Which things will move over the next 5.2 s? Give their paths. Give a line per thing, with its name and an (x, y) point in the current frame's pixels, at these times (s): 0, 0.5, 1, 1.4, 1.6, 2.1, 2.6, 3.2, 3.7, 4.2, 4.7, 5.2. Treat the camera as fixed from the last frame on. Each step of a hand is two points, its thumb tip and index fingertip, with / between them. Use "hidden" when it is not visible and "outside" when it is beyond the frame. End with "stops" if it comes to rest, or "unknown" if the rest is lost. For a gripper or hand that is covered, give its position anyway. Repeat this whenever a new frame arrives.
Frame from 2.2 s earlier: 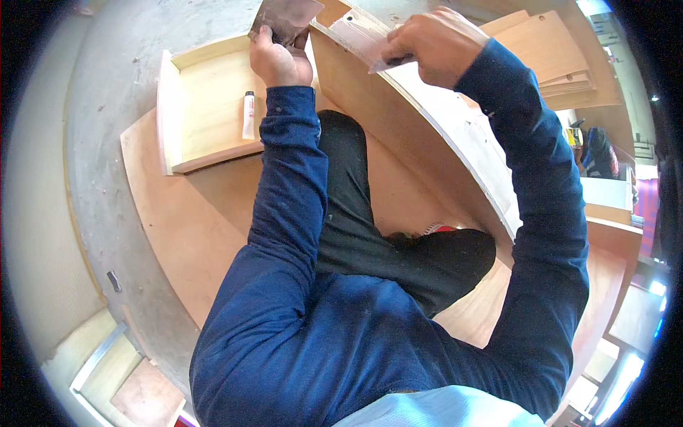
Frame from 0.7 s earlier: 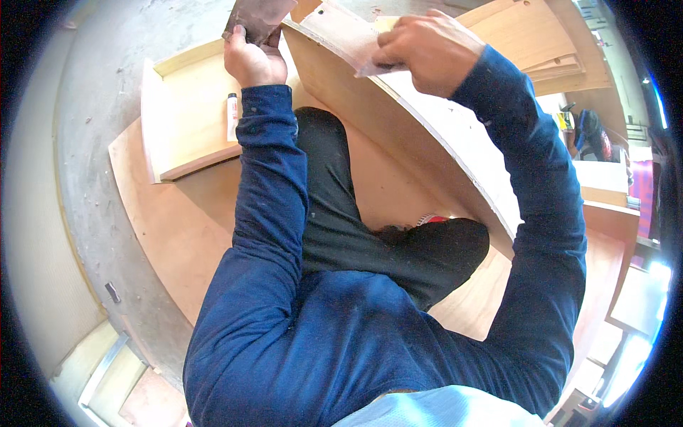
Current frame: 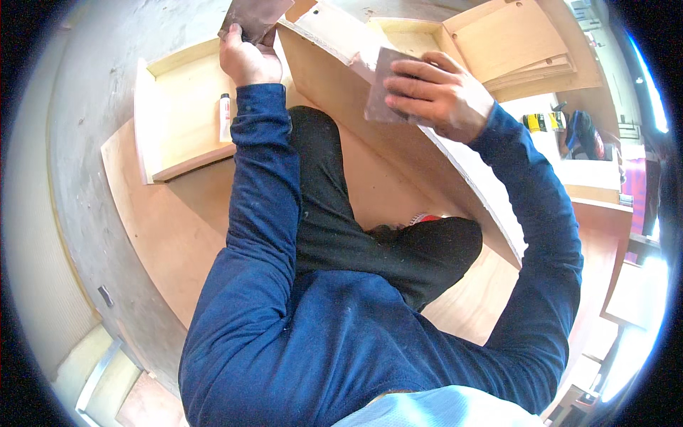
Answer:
dark wide metal scraper: (255, 16) (253, 14) (256, 13) (267, 7) (369, 41) (378, 48) (251, 20) (284, 20) (360, 34) (410, 90) (167, 44) outside
shiny metal putty scraper: (393, 88) (327, 26) (407, 101) (455, 99) (472, 76) (430, 69) (333, 31) (411, 104) (505, 152) (470, 120) (429, 103) (310, 95)
left hand: (231, 26)/(233, 12) (232, 26)/(233, 14) (235, 26)/(237, 12) (243, 20)/(241, 10) (339, 38)/(346, 22) (353, 48)/(357, 25) (219, 41)/(214, 15) (249, 30)/(252, 5) (315, 34)/(322, 14) (388, 90)/(379, 61) (139, 82)/(141, 36) outside
right hand: (417, 105)/(394, 97) (374, 18)/(345, 18) (441, 92)/(424, 91) (475, 106)/(454, 94) (480, 92)/(467, 66) (460, 95)/(445, 68) (362, 34)/(345, 27) (440, 123)/(414, 110) (511, 160)/(498, 141) (468, 152)/(477, 101) (442, 140)/(439, 97) (318, 125)/(320, 94)

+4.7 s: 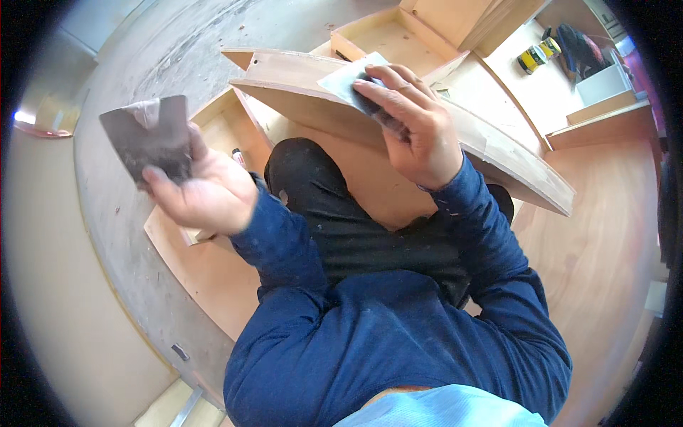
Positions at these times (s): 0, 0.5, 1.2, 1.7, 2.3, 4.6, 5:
dark wide metal scraper: (149, 139) (204, 50) (224, 34) (217, 42) (190, 55) (417, 70) (172, 45)
shiny metal putty scraper: (361, 90) (275, 129) (286, 105) (397, 144) (468, 197) (460, 92) (392, 63)
left hand: (140, 170)/(131, 139) (189, 62)/(182, 54) (209, 41)/(202, 38) (197, 51)/(188, 49) (183, 64)/(167, 66) (402, 64)/(394, 41) (158, 68)/(140, 64)
right hand: (394, 115)/(362, 81) (293, 149)/(280, 125) (300, 119)/(300, 107) (397, 153)/(399, 153) (465, 216)/(467, 207) (479, 125)/(457, 94) (402, 73)/(374, 61)

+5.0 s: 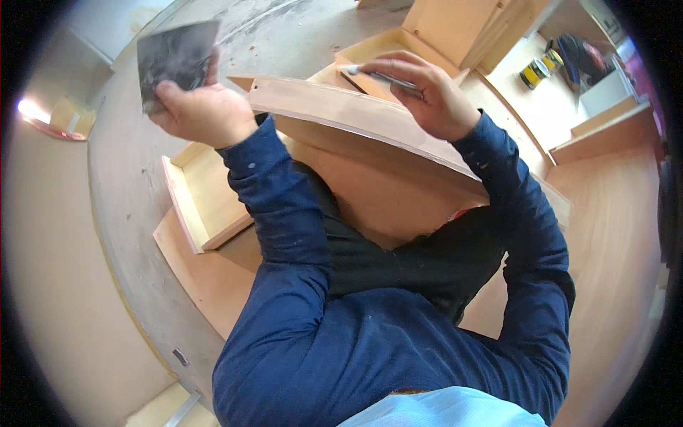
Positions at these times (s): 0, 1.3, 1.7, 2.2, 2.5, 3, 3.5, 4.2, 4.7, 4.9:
dark wide metal scraper: (176, 62) (199, 106) (200, 106) (200, 105) (198, 108) (199, 105) stops
shiny metal putty scraper: (382, 78) (256, 76) (266, 78) (286, 82) (329, 89) (262, 90) (313, 85) (269, 79) (345, 109) (350, 97)
left hand: (162, 83)/(148, 78) (194, 120)/(189, 114) (195, 118)/(187, 111) (194, 119)/(191, 110) (193, 123)/(193, 111) (194, 119)/(188, 110) (196, 117)/(193, 110) (194, 118)/(193, 107) stops
right hand: (394, 88)/(364, 77) (277, 63)/(264, 70) (280, 66)/(270, 73) (312, 80)/(279, 81) (348, 71)/(317, 78) (287, 73)/(275, 78) (335, 83)/(309, 86) (280, 72)/(277, 75) (363, 93)/(351, 102) (377, 95)/(346, 97)

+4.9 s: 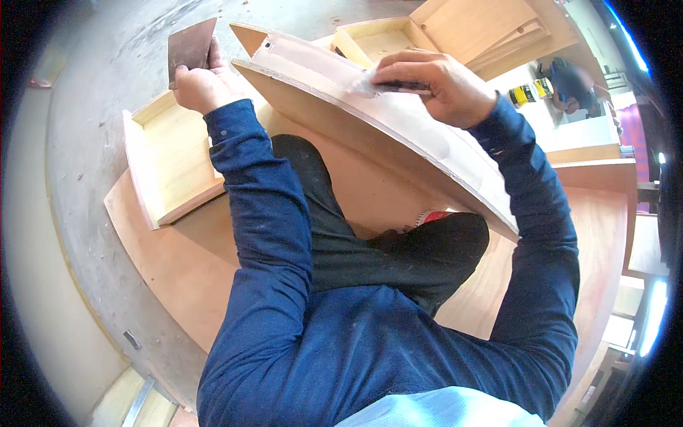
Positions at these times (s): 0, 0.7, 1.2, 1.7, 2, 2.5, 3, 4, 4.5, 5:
dark wide metal scraper: (190, 49) (188, 54) (186, 52) (192, 47) (192, 46) (193, 44) (195, 43) (195, 39) (191, 39) (202, 34)
shiny metal putty scraper: (384, 85) (303, 43) (309, 65) (402, 97) (411, 106) (337, 72) (438, 141) (367, 95) (467, 168) (454, 145)
left hand: (178, 70)/(182, 52) (176, 70)/(178, 57) (176, 69)/(178, 54) (180, 68)/(184, 49) (180, 66)/(185, 47) (181, 62)/(189, 46) (181, 64)/(188, 47) (183, 58)/(188, 41) (178, 56)/(190, 35) (187, 57)/(199, 32)
right hand: (413, 92)/(381, 85) (326, 43)/(317, 43) (340, 53)/(331, 58) (428, 102)/(397, 87) (433, 123)/(419, 108) (362, 70)/(349, 69) (461, 140)/(445, 134) (438, 111)/(428, 109) (487, 173)/(474, 164) (475, 169)/(457, 145)

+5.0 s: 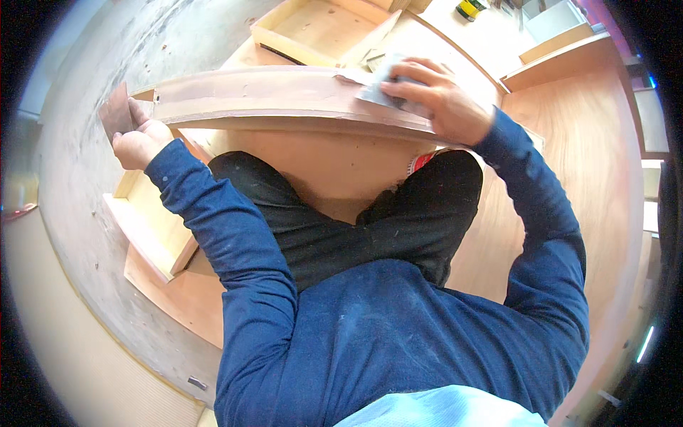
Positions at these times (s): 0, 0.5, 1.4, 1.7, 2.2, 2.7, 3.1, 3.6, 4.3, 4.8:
dark wide metal scraper: (116, 112) (116, 113) (119, 108) (118, 107) (114, 114) (115, 111) (120, 105) (120, 103) (114, 91) (345, 35)
shiny metal putty scraper: (386, 85) (289, 85) (383, 92) (437, 104) (335, 93) (467, 118) (405, 97) (370, 95) (490, 133) (428, 31)
left hand: (115, 138)/(115, 111) (100, 130)/(109, 111) (115, 132)/(116, 108) (113, 132)/(113, 108) (110, 133)/(110, 107) (112, 135)/(111, 116) (116, 125)/(116, 107) (111, 123)/(113, 98) (109, 118)/(111, 99) (306, 35)/(313, 18)
right hand: (425, 99)/(388, 84) (355, 72)/(332, 72) (420, 107)/(388, 89) (465, 118)/(440, 97) (353, 75)/(340, 75) (485, 117)/(467, 108) (441, 119)/(408, 96) (412, 102)/(380, 87) (507, 134)/(494, 125) (442, 50)/outside

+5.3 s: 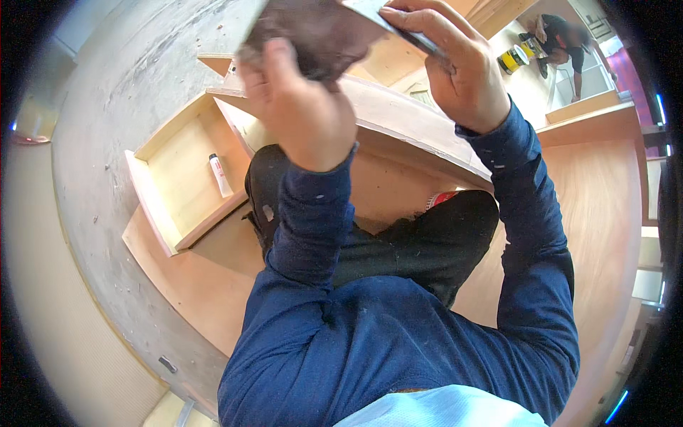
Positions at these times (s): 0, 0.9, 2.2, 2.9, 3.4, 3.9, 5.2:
dark wide metal scraper: (309, 32) (117, 95) (448, 66) (499, 104) (416, 30) (345, 30) (367, 34)
shiny metal putty scraper: (400, 26) (291, 91) (543, 137) (552, 156) (524, 145) (516, 153) (505, 156)
left hand: (286, 35)/(280, 20) (100, 130)/(99, 99) (418, 51)/(422, 38) (485, 97)/(477, 79) (382, 45)/(394, 17) (325, 32)/(296, 15) (369, 35)/(323, 14)
right hand: (415, 45)/(391, 17) (306, 77)/(291, 80) (541, 156)/(534, 128) (555, 163)/(554, 140) (525, 156)/(518, 140) (525, 169)/(517, 153) (522, 177)/(514, 160)

